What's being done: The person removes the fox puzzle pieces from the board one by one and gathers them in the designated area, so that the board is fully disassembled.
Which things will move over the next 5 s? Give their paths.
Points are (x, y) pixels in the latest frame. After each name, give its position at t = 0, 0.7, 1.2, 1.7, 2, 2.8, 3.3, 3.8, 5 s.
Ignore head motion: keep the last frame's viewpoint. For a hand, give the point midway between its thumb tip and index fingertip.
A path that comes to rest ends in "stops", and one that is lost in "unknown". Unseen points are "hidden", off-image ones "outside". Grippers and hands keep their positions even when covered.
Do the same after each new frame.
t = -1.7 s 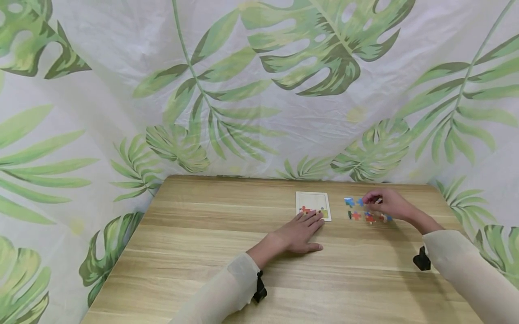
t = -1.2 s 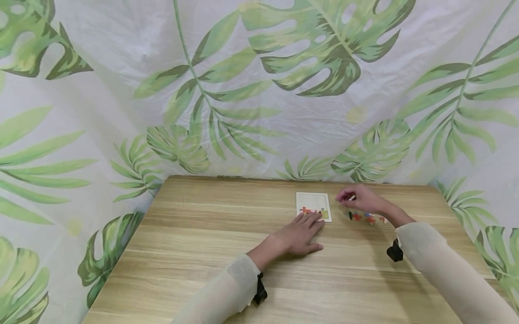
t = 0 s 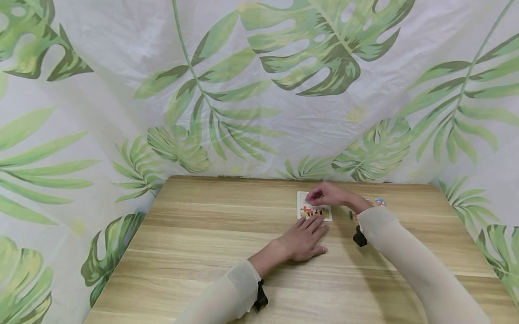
orange and yellow corner puzzle piece: (306, 212) (305, 211) (306, 211) (306, 211) (306, 210) (311, 206) (319, 203) (333, 206) (358, 226)
right hand: (299, 201) (297, 205) (297, 205) (298, 207) (297, 207) (302, 200) (309, 198) (323, 200) (347, 221)

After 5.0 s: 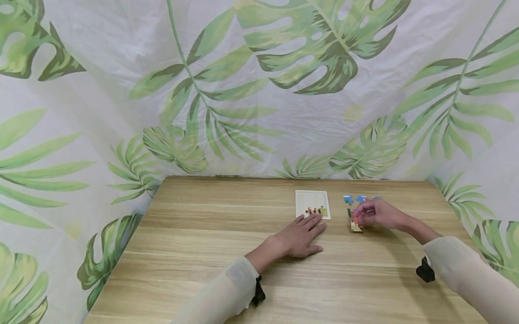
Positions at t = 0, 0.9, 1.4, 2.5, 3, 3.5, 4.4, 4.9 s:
right hand: (345, 219) (347, 221) (345, 222) (326, 206) (313, 202) (306, 202) (301, 206) (300, 207)

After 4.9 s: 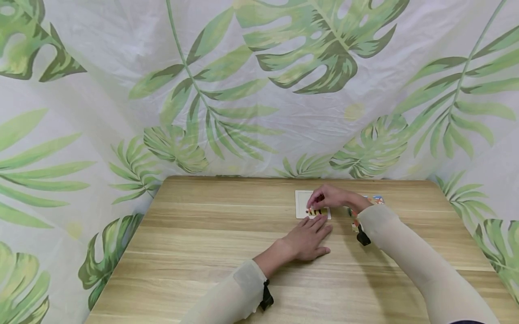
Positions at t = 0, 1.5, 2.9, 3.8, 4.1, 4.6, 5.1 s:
puzzle piece with dark fox legs: (314, 212) (314, 211) (324, 208) (350, 214) (360, 219) (370, 226) (373, 229)
right hand: (301, 207) (300, 206) (313, 201) (337, 209) (345, 213) (357, 220) (361, 224)

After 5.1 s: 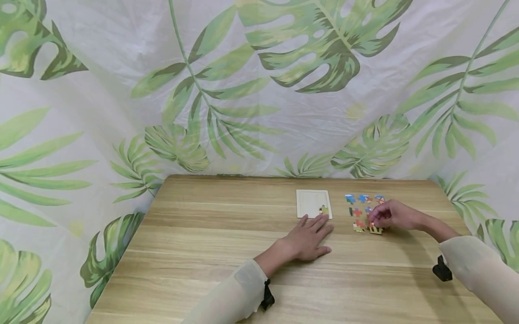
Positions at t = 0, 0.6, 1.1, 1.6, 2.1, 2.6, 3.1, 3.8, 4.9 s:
right hand: (362, 223) (362, 223) (354, 215) (332, 204) (319, 203) stops

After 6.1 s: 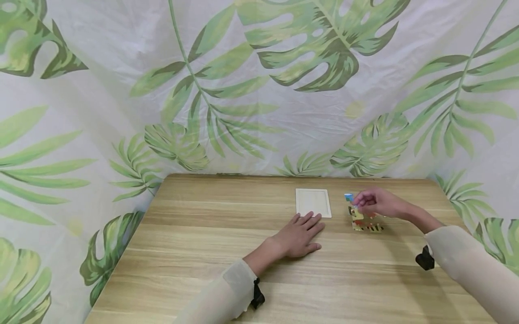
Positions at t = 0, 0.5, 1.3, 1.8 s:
yellow-green corner puzzle piece: (357, 213) (375, 219) (393, 227) (394, 227)
right hand: (346, 208) (362, 213) (378, 220) (379, 221)

